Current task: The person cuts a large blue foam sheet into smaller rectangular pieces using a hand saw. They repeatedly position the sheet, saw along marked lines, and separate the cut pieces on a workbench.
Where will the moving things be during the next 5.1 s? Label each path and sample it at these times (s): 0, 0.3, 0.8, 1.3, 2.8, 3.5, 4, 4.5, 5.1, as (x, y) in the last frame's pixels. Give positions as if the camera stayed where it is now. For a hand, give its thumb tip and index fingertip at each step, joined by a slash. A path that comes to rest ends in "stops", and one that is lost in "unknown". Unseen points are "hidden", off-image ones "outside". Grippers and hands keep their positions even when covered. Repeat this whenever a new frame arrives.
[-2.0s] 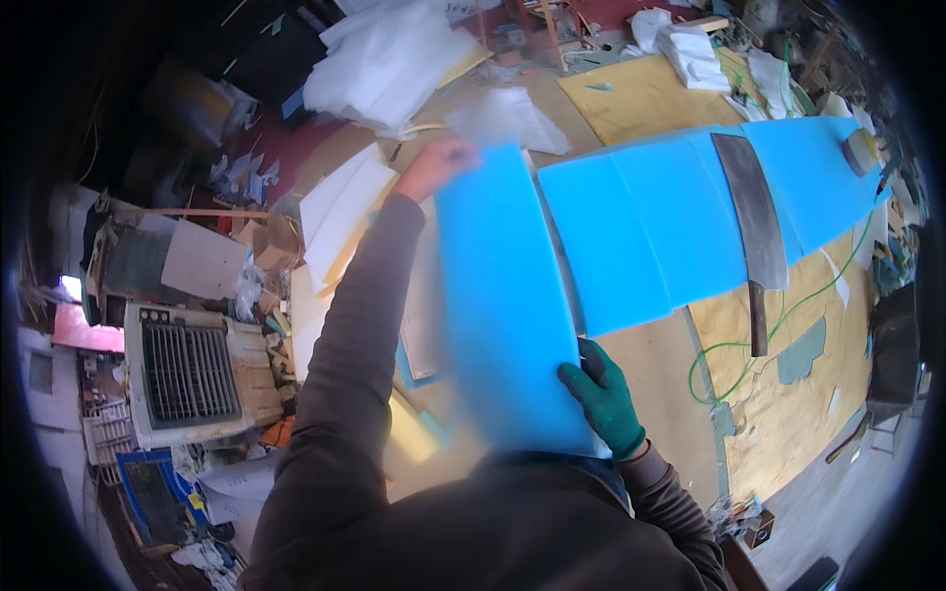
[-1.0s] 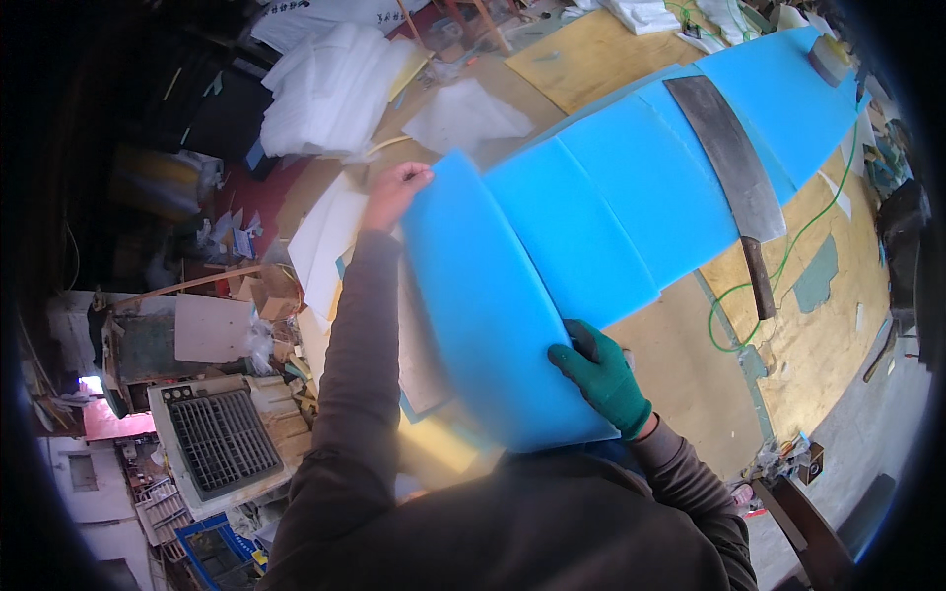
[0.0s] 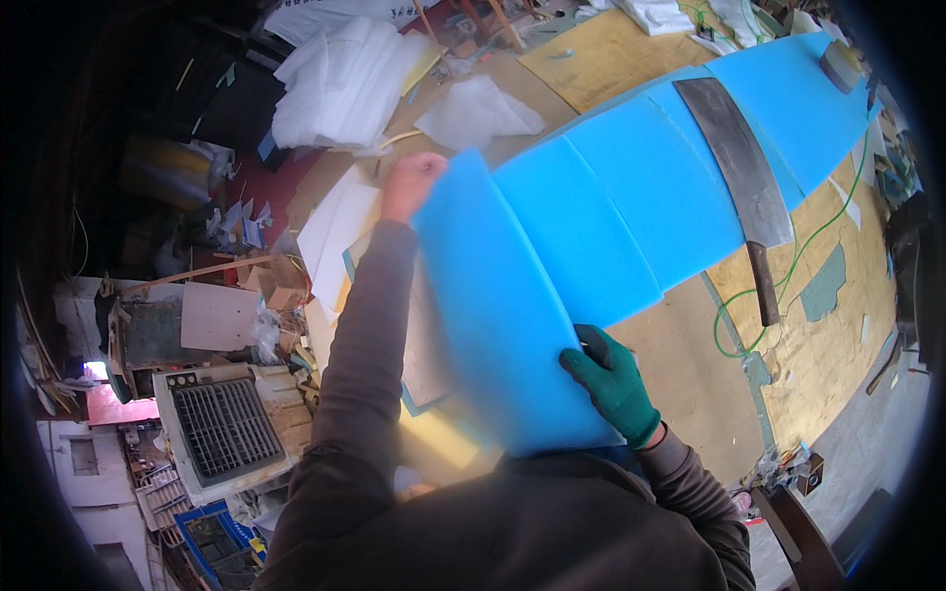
large blue foam sheet: (500, 303) (502, 303) (502, 304) (503, 309) (516, 287) (512, 289) (513, 298) (508, 303) (508, 306)
left hand: (442, 165)/(441, 163) (445, 161)/(442, 164) (436, 163)/(430, 172) (486, 190)/(475, 162) (513, 209)/(494, 184) (533, 238)/(515, 212) (551, 281)/(528, 246) (567, 310)/(547, 276) (578, 343)/(562, 304)
right hand: (570, 358)/(565, 338) (568, 358)/(564, 338) (569, 355)/(566, 333) (564, 373)/(565, 351) (526, 169)/(519, 143) (539, 206)/(527, 174) (569, 246)/(557, 210) (569, 249)/(556, 213) (578, 277)/(562, 239)

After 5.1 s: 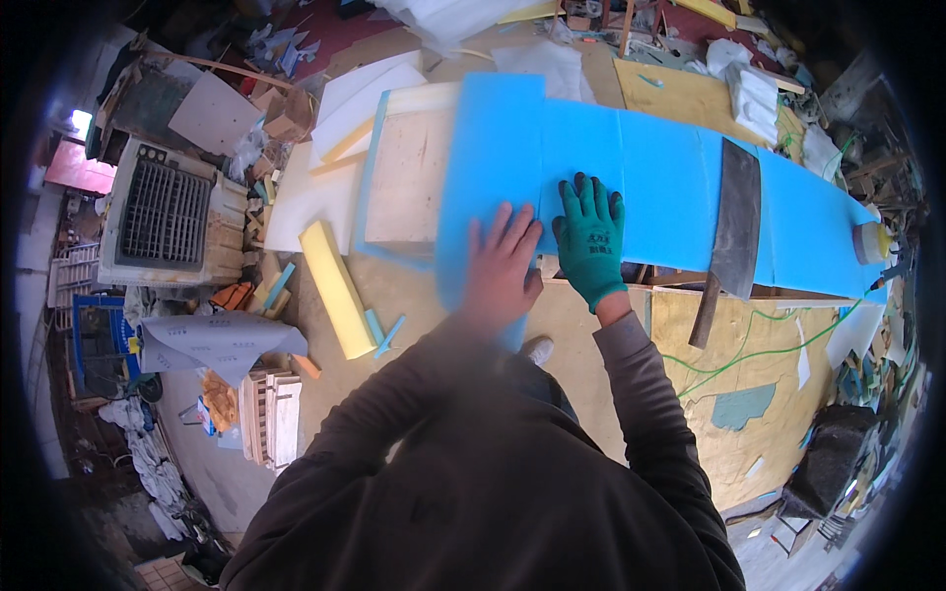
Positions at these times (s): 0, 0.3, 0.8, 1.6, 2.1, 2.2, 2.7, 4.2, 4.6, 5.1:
large cleaver-like knife with wooden handle: (736, 232) (736, 232) (736, 232) (736, 232) (736, 232) (736, 232) (740, 232) (529, 248) (473, 246) (616, 190)
large blue foam sheet: (492, 204) (489, 203) (489, 203) (466, 207) (491, 222) (491, 225) (493, 215) (490, 217) (492, 214) (465, 107)
left hand: (528, 270)/(536, 229) (517, 255)/(523, 220) (526, 250)/(535, 212) (497, 306)/(493, 285) (480, 273)/(489, 269) (481, 274)/(489, 269) (479, 252)/(482, 247) (469, 257)/(473, 251) (469, 260)/(473, 252) (401, 293)/(407, 289)
right hand: (559, 220)/(566, 183) (550, 223)/(563, 187) (551, 233)/(558, 193) (546, 246)/(556, 214) (557, 267)/(552, 257) (555, 269)/(550, 262) (699, 315)/(723, 305) (634, 283)/(612, 255) (575, 266)/(559, 250) (697, 279)/(692, 255)

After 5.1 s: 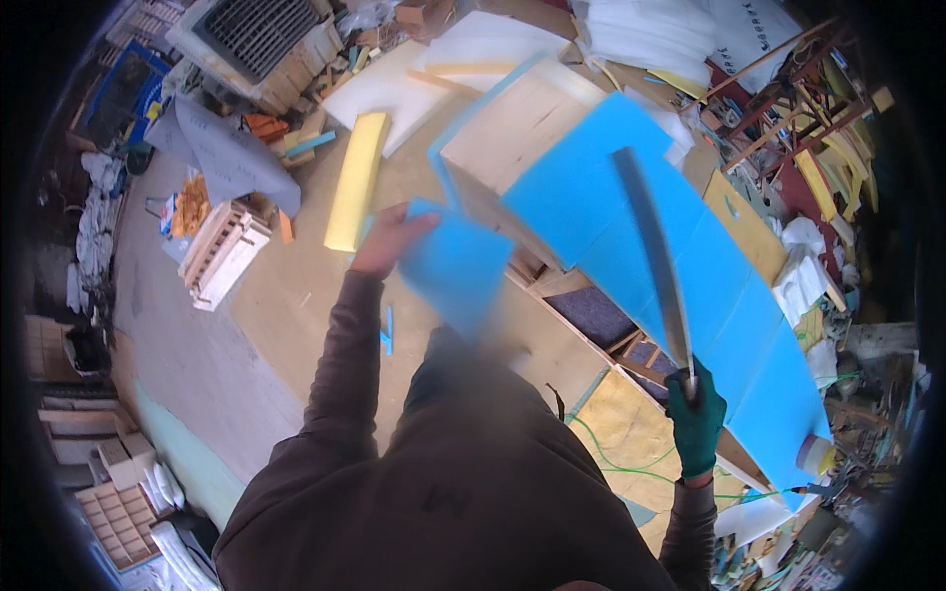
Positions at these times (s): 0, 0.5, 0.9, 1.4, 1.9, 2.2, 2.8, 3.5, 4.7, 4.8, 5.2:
large cleaver-like knife with wooden handle: (662, 266) (711, 303) stops
rectangular blue foam panel: (455, 269) (475, 168) (510, 166) (622, 93) (579, 194) (582, 198) (540, 168) (520, 171) (506, 170) stops
left hand: (437, 218)/(442, 219) (484, 40)/(488, 50) (545, 59)/(551, 69) outside (549, 35)/(553, 61) (572, 82)/(571, 81) (592, 87)/(593, 87) (585, 98)/(588, 98) (548, 110)/(576, 109) (539, 116)/(569, 117) (486, 161)/(526, 157)
right hand: (677, 378)/(685, 357) (673, 386)/(701, 362) (493, 280)/(517, 271) (550, 279)/(582, 256) (543, 320)/(588, 342) (563, 319)/(572, 313) (443, 292)/(472, 302) (410, 266)/(433, 278) (414, 259)/(434, 272) stops

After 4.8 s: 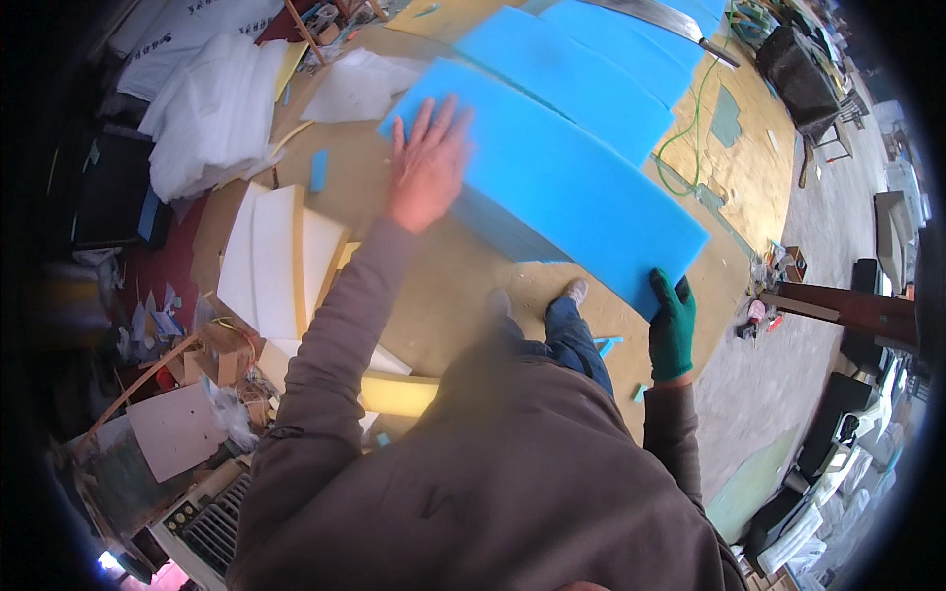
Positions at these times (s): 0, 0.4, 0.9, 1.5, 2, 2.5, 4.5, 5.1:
large cleaver-like knife with wooden handle: (659, 15) (659, 15) (659, 15) (659, 15) (622, 10) outside (565, 160) (647, 145)
rectangular blue foam panel: (553, 183) (551, 181) (544, 168) (553, 170) (567, 185) (559, 186) (548, 172) (521, 165)
left hand: (468, 147)/(470, 112) (545, 205)/(544, 157) (591, 243)/(595, 193) (626, 238)/(603, 193) (600, 268)/(574, 271) (590, 237)/(583, 228) (585, 223)/(570, 222) (602, 271)/(588, 263)
right hand: (659, 277)/(657, 258) (656, 276)/(654, 257) (674, 272)/(661, 268) (694, 60)/(699, 34) (679, 46)/(667, 24) (723, 31)/(720, 32) (640, 94)/(621, 88) (701, 89)/(691, 87)

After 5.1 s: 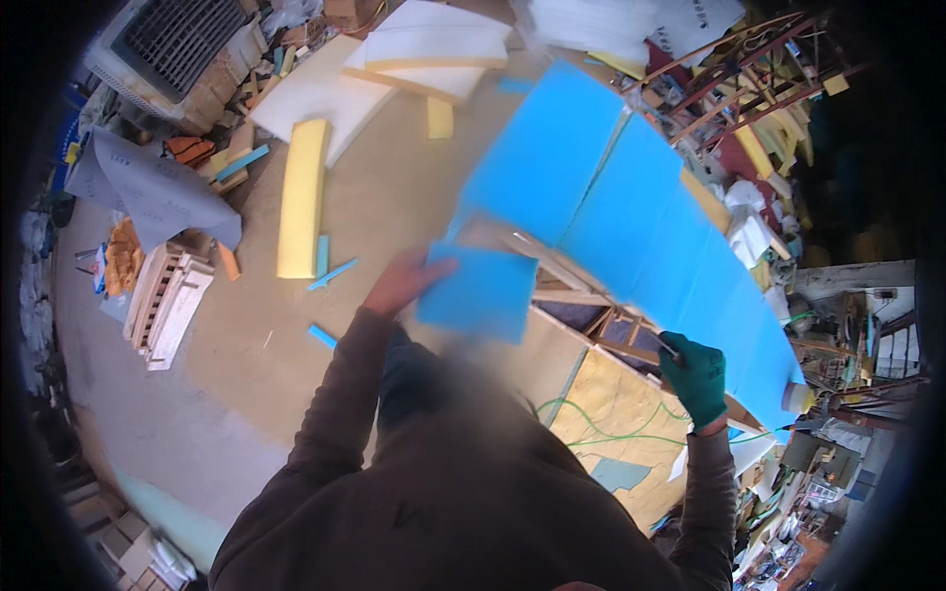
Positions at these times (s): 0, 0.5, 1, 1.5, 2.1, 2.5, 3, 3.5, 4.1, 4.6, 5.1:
large cleaver-like knife with wooden handle: (591, 288) (605, 297) hidden hidden hidden (677, 231) stops
small square blue foam offcut: (479, 293) (316, 365) (295, 436) (330, 400) (330, 400) (330, 400) hidden hidden hidden hidden hidden
narrow blue foam strip: (324, 337) (324, 337) (324, 337) (324, 337) (322, 295) (288, 139) (599, 196) (593, 173) (591, 173) (563, 119) (601, 167)
left hand: (455, 261)/(458, 258) (294, 363)/(286, 362) (277, 436)/(260, 428) (356, 362)/(353, 363) (341, 312)/(341, 305) (365, 198)/(378, 161) (583, 158)/(611, 164) (594, 134)/(625, 140) (614, 118)/(618, 116) (589, 57)/(595, 59) (627, 108)/(628, 108)
right hand: (664, 351)/(663, 339) (651, 366)/(648, 366) (714, 299)/(727, 295) (653, 311)/(664, 303) (689, 313)/(694, 301) (664, 297)/(680, 284) (571, 292)/(573, 264) (545, 263)/(561, 251) (547, 265)/(563, 252) (509, 244)/(523, 226) (544, 242)/(596, 231)

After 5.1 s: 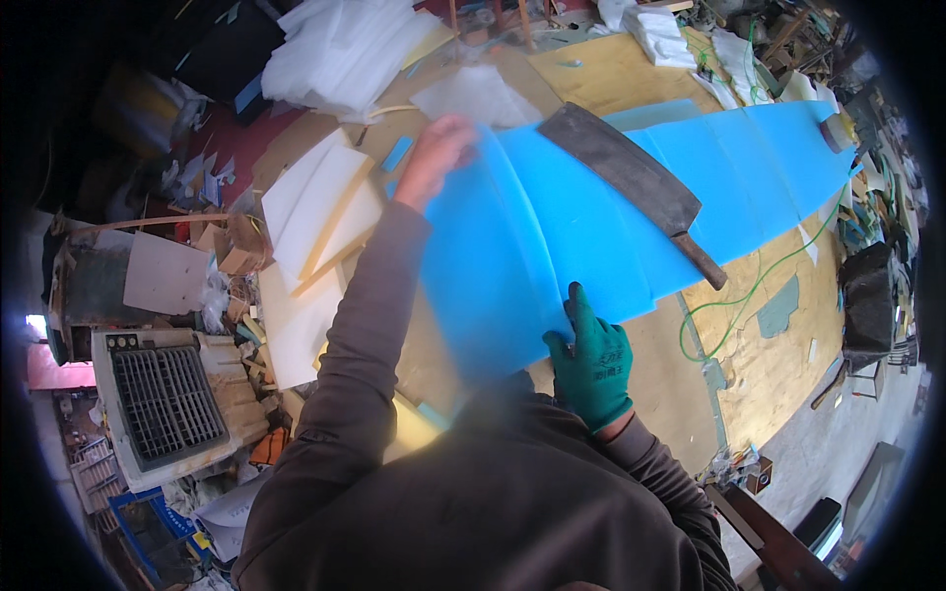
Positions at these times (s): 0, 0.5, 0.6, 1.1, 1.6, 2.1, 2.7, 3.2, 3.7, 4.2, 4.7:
large cleaver-like knife with wooden handle: (633, 180) (633, 177) (634, 176) (646, 174) (608, 180) (573, 208) (570, 207) (561, 190) (570, 213) (567, 213) (558, 190)
narrow blue foam strip: (520, 236) (553, 221) (554, 222) (553, 239) (552, 236) (558, 245) stops
left hand: (474, 131)/(475, 127) (478, 132)/(475, 118) (485, 133)/(484, 119) (493, 127)/(495, 119) (467, 142)/(466, 131) (517, 168)/(511, 136) (522, 175)/(515, 141) (530, 185)/(517, 145) (528, 183)/(514, 144) (536, 207)/(519, 156) (533, 200)/(517, 150)
right hand: (551, 333)/(575, 285) (701, 275)/(712, 241) (703, 270)/(704, 238) (707, 263)/(701, 248) (636, 312)/(637, 281) (611, 329)/(614, 297) (609, 330)/(611, 295) (602, 309)/(603, 273) (601, 340)/(610, 305) (602, 335)/(606, 294) (594, 311)/(596, 277)

